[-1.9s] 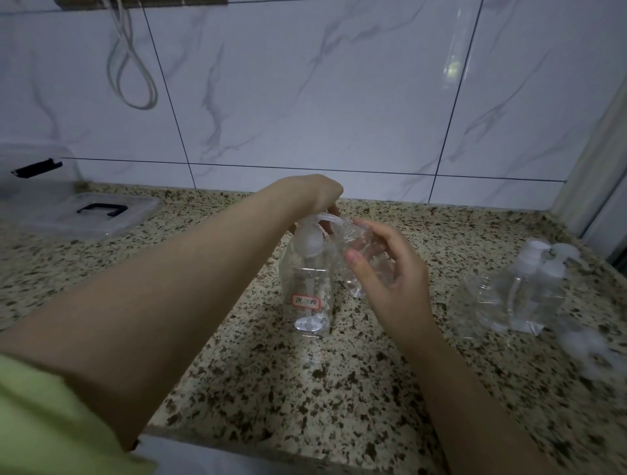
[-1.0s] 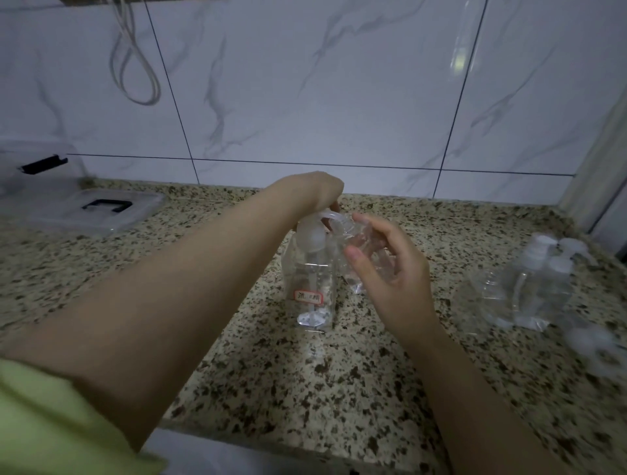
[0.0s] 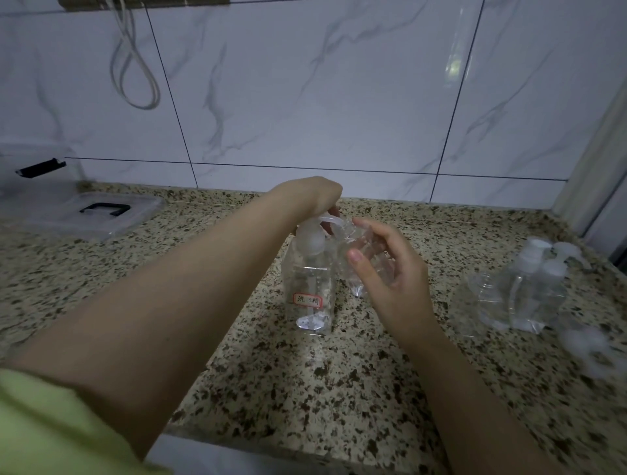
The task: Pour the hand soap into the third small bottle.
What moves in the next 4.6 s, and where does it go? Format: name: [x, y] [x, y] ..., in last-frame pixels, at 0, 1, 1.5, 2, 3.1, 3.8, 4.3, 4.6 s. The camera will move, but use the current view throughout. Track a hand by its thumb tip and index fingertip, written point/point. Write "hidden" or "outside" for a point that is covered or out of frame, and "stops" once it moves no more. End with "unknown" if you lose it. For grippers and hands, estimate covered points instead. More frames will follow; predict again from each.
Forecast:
left hand: [336, 196]/[337, 219] [338, 196]/[342, 221] [338, 197]/[339, 220] [340, 190]/[337, 212] [340, 191]/[343, 223] [343, 193]/[342, 222] [340, 191]/[341, 220] [346, 187]/[344, 223]

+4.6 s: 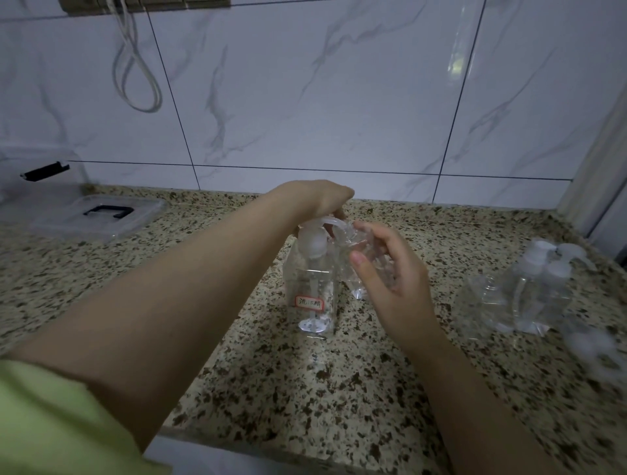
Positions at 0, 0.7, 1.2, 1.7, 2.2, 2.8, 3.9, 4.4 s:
left hand: [347, 189]/[346, 225] [348, 182]/[342, 220] [347, 184]/[341, 223] [344, 182]/[341, 220] [344, 184]/[342, 221] [347, 187]/[342, 223] [345, 179]/[336, 222] [351, 176]/[342, 220]

